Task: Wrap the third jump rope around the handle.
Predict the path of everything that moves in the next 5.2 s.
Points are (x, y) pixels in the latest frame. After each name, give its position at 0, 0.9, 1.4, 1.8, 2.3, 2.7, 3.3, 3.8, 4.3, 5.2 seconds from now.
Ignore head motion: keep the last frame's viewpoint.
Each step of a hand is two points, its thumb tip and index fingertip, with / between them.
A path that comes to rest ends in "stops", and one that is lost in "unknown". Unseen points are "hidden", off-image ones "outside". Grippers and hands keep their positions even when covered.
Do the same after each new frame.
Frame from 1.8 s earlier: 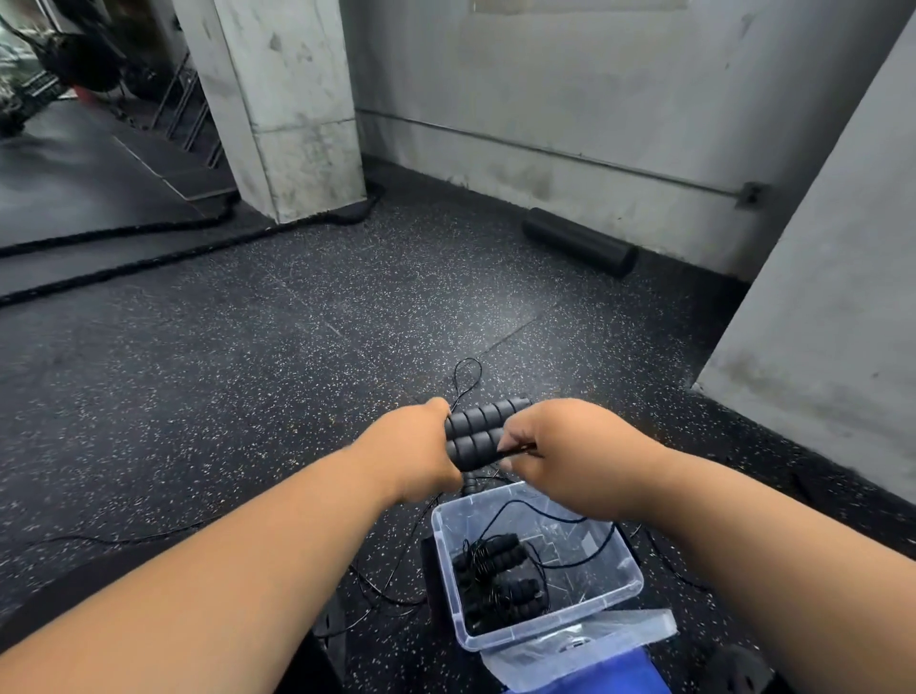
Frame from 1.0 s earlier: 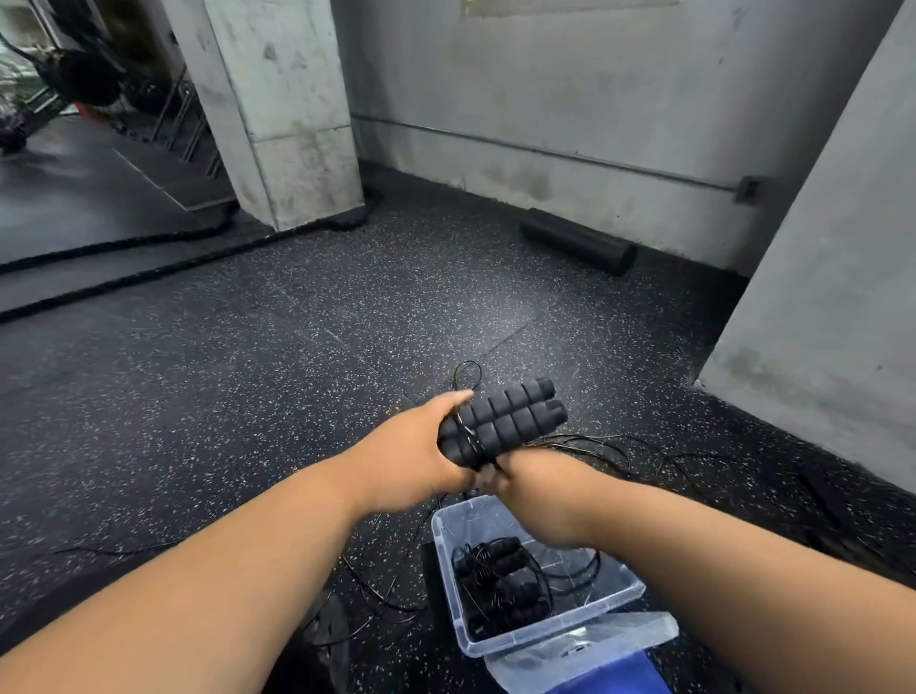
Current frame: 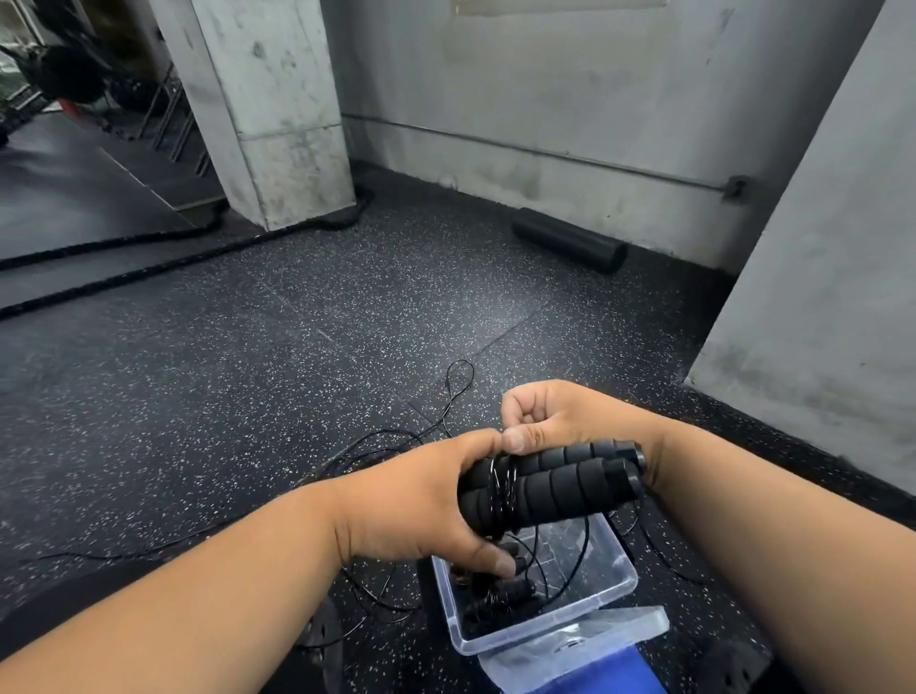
black jump rope with ribbed foam handles: (532, 489) (409, 314) (435, 399) (529, 476) (470, 383) (465, 461) (496, 418) (474, 453) (511, 446) (504, 531)
left hand: (515, 565)/(528, 456) (446, 365)/(414, 329) (437, 443)/(412, 391) (501, 529)/(519, 434) (490, 442)/(449, 356) (454, 506)/(481, 429) (508, 487)/(493, 388) (470, 500)/(486, 422) (522, 514)/(515, 414) (494, 574)/(516, 505)
right hand: (496, 449)/(513, 442) (491, 392)/(488, 406) (466, 445)/(489, 456) (501, 424)/(521, 413) (485, 426)/(501, 457) (498, 476)/(510, 468) (534, 432)/(526, 449) (504, 463)/(532, 463) (520, 429)/(535, 449) (517, 563)/(521, 522)

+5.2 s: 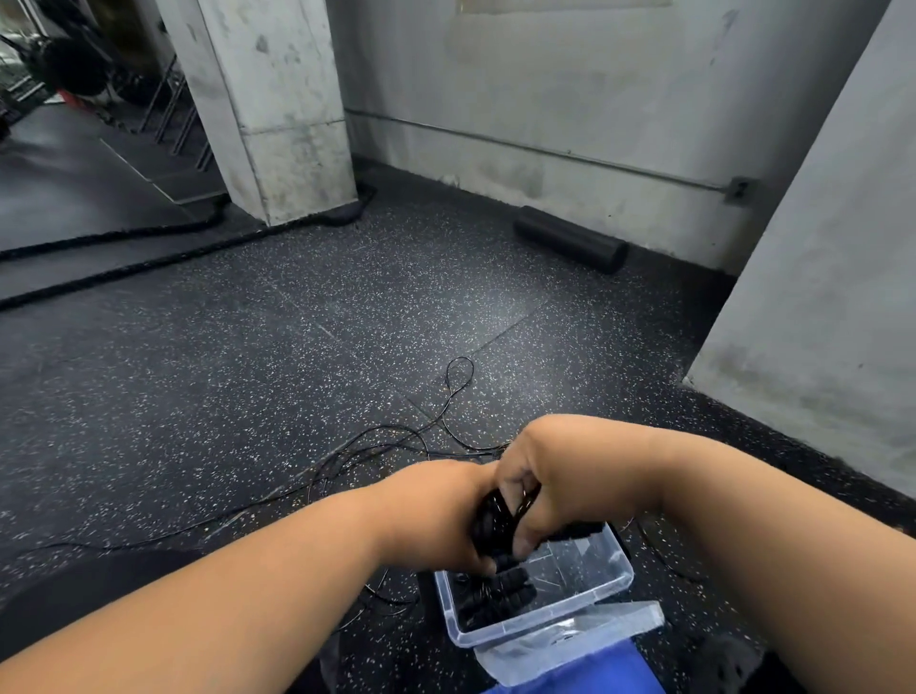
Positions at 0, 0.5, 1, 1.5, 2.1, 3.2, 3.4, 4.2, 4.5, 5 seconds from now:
black jump rope with ribbed foam handles: (504, 522) (548, 496) (510, 402) (461, 374) (468, 383) (459, 376) (458, 377) (453, 366) (454, 364) (452, 371)
left hand: (493, 565)/(515, 497) (535, 570)/(530, 467) (514, 457)/(518, 396) (489, 400)/(479, 375) (500, 392)/(485, 395) (485, 387)/(478, 389) (484, 386)/(479, 387) (475, 376)/(482, 376) (477, 375)/(485, 378) (481, 383)/(463, 369)
right hand: (516, 553)/(521, 513) (508, 460)/(525, 448) (503, 408)/(495, 416) (491, 432)/(527, 461) (496, 426)/(490, 441) (474, 443)/(489, 440) (472, 450)/(475, 450) (479, 434)/(475, 424) (475, 432)/(471, 426) (478, 442)/(501, 453)

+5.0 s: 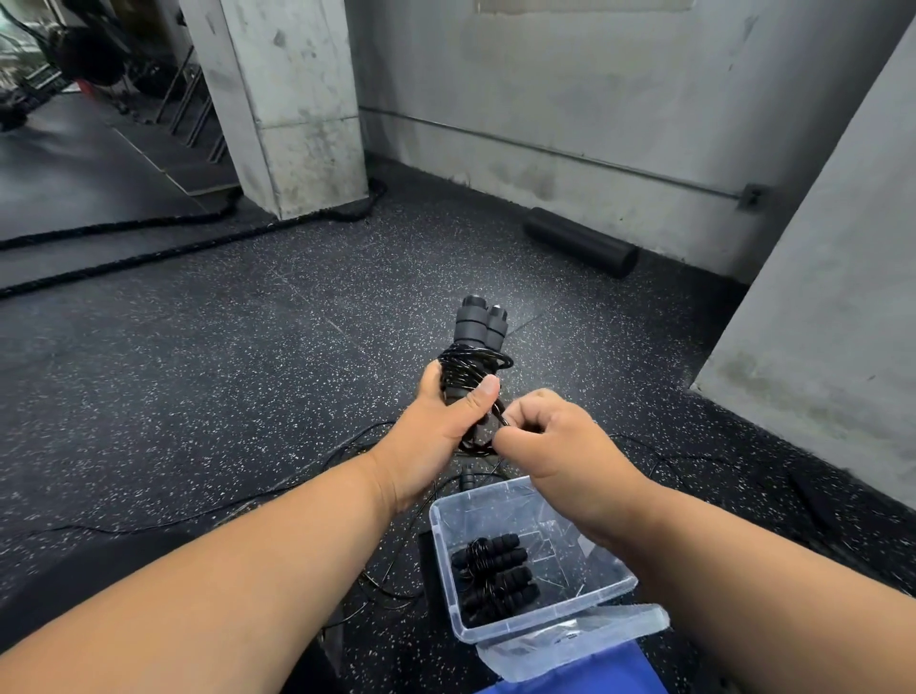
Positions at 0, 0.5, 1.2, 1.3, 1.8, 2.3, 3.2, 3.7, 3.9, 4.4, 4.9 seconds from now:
black jump rope with ribbed foam handles: (471, 368) (474, 361) (506, 424) (504, 425) (496, 427) (499, 425) (500, 431) (499, 437) (499, 437) (500, 422) (500, 416)
left hand: (500, 380)/(479, 367) (506, 374)/(477, 351) (538, 476)/(529, 426) (531, 473)/(528, 426) (537, 485)/(507, 408) (526, 462)/(515, 410) (516, 414)/(526, 423) (513, 429)/(512, 422) (516, 420)/(513, 423) (521, 405)/(510, 406) (512, 367)/(532, 403)
right hand: (495, 439)/(519, 450) (521, 432)/(542, 427) (529, 414)/(527, 410) (526, 414)/(522, 413) (518, 421)/(516, 413) (530, 427)/(529, 418) (534, 418)/(523, 398) (526, 439)/(526, 424) (519, 430)/(529, 422) (528, 415)/(544, 416) (529, 379)/(548, 386)

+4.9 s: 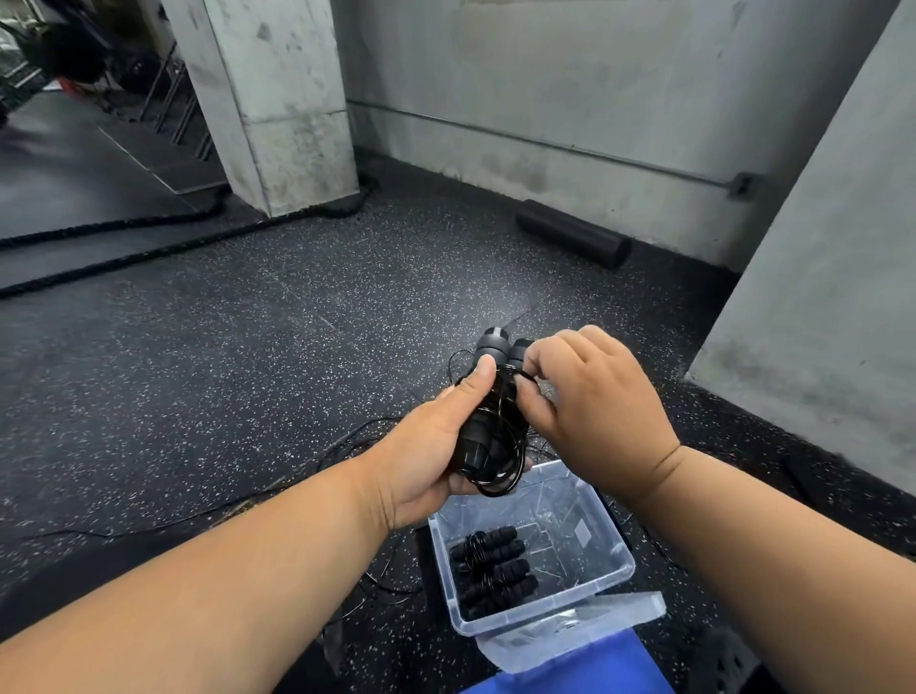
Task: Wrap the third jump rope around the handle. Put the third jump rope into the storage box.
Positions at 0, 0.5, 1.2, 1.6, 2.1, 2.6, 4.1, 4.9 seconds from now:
black jump rope with ribbed foam handles: (492, 409) (479, 413) (488, 404) (492, 415) (499, 446) (490, 454) (559, 530) (541, 549)
clear plastic storage box: (531, 547) (531, 547) (531, 547) (531, 547) (531, 547) (531, 547) (526, 520) (523, 508)
left hand: (503, 359)/(525, 395) (485, 366)/(510, 387) (505, 390)/(497, 386) (521, 425)/(497, 399) (520, 412)/(518, 425) (509, 431)/(518, 446) (475, 460)/(454, 454) (475, 448)/(455, 448)
right hand: (521, 371)/(540, 378) (497, 393)/(510, 388) (518, 398)/(525, 397) (528, 420)/(523, 408) (526, 425)/(535, 429) (540, 404)/(545, 397) (538, 512)/(554, 489) (537, 539)/(543, 521)

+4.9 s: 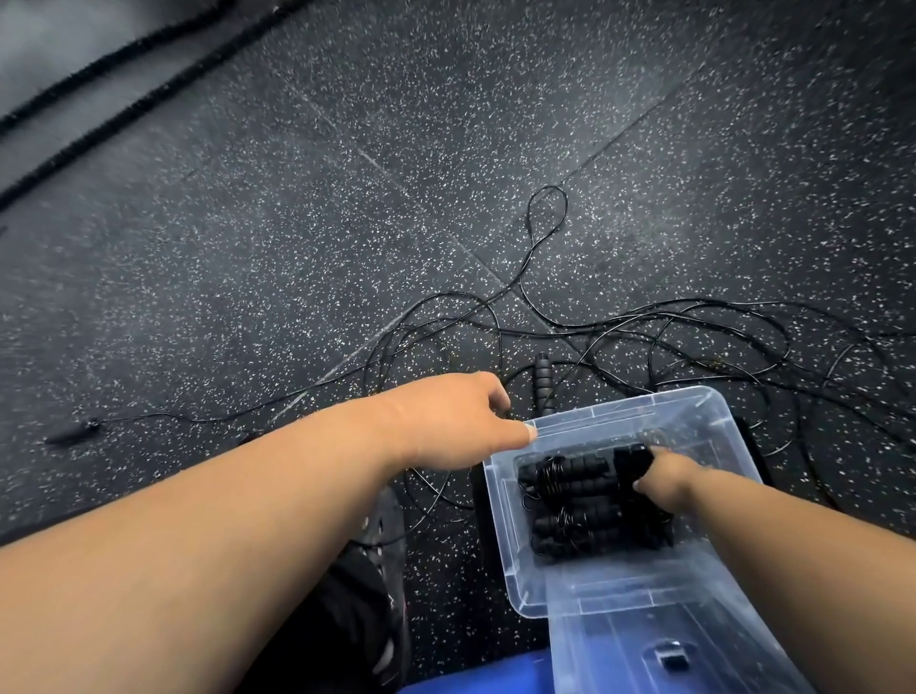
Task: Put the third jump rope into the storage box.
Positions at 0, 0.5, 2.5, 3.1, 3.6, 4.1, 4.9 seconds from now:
black jump rope with foam handles: (658, 346) (658, 346) (658, 346) (639, 334) (650, 364) (640, 365) (615, 321)
clear plastic storage box: (618, 501) (613, 496) (641, 493) (641, 496) (639, 508) (645, 521) (643, 516)
left hand: (536, 431)/(508, 408) (541, 422)/(515, 403) (566, 405)/(541, 396) (571, 397)/(545, 386) (544, 444)/(517, 417) (549, 444)/(523, 418) (563, 392)/(539, 379)
right hand: (637, 483)/(648, 451) (657, 461)/(651, 465) (651, 401)/(648, 400) (634, 355)/(639, 363) (669, 389)/(672, 405) (649, 416)/(637, 381) (616, 331)/(613, 340)

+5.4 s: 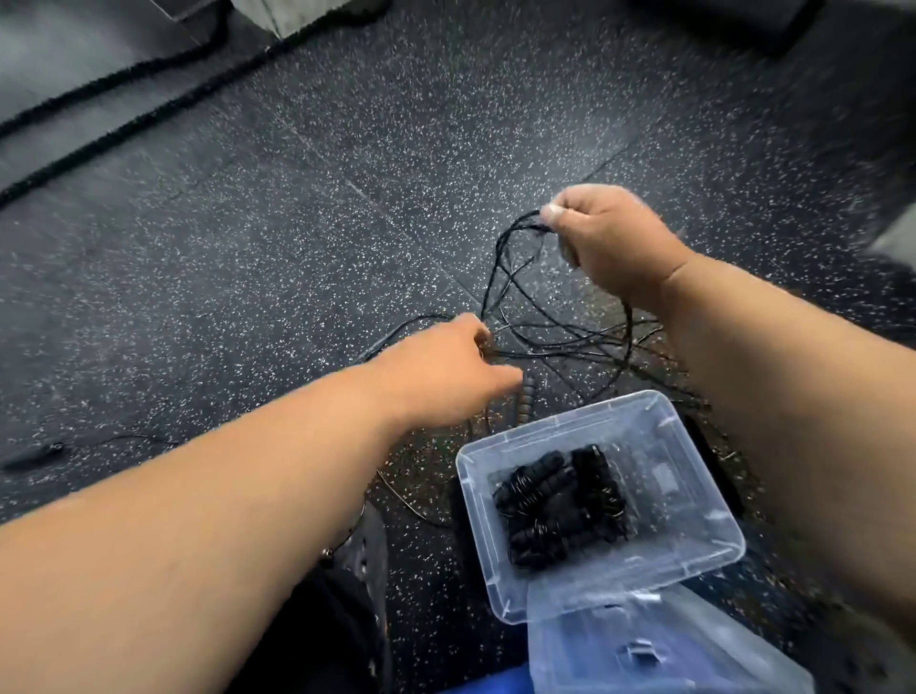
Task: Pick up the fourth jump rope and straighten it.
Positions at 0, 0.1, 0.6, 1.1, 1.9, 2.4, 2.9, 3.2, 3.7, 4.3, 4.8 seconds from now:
black jump rope with foam handles: (518, 250) (500, 243) (507, 183) (465, 234) (361, 236) (403, 293) (433, 405) (487, 459) (357, 363) (265, 416) (182, 517)
left hand: (523, 370)/(490, 333) (511, 344)/(458, 283) (518, 328)/(498, 280) (295, 170)/(307, 313) (56, 110)/outside (146, 113)/(149, 193) (644, 629)/(732, 643) outside/(703, 691) (426, 230)/(480, 369) unknown
right hand: (544, 213)/(553, 250) (528, 207)/(550, 251) (557, 83)/(507, 202) (621, 493)/(542, 389) (541, 393)/(532, 468) (684, 307)/(677, 428) (758, 298)/(638, 445) unknown

